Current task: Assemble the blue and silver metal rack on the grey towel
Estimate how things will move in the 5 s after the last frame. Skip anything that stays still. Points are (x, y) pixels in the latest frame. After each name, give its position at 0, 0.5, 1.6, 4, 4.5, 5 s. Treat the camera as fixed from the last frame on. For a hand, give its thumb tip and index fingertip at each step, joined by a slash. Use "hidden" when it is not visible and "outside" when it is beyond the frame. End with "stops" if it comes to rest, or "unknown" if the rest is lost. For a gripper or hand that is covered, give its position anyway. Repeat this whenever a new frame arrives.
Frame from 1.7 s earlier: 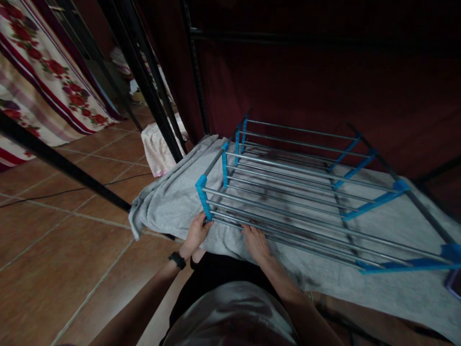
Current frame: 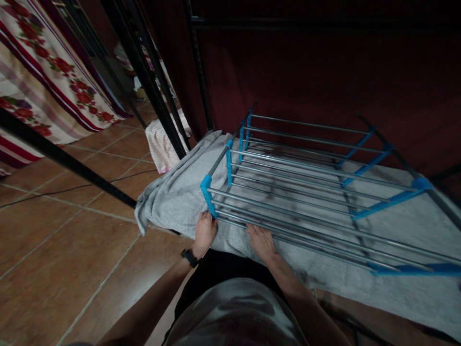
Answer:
blue and silver metal rack: (352, 202) (352, 203) (353, 204) (263, 159) (260, 161) (259, 160)
left hand: (214, 221)/(216, 220) (215, 221)/(215, 221) (216, 221)/(215, 222) (344, 257)/(348, 253) (348, 259)/(351, 258) (359, 263)/(367, 262)
right hand: (250, 232)/(246, 227) (249, 232)/(246, 227) (249, 231)/(246, 227) (403, 266)/(375, 250) (400, 267)/(372, 250) (393, 267)/(368, 251)

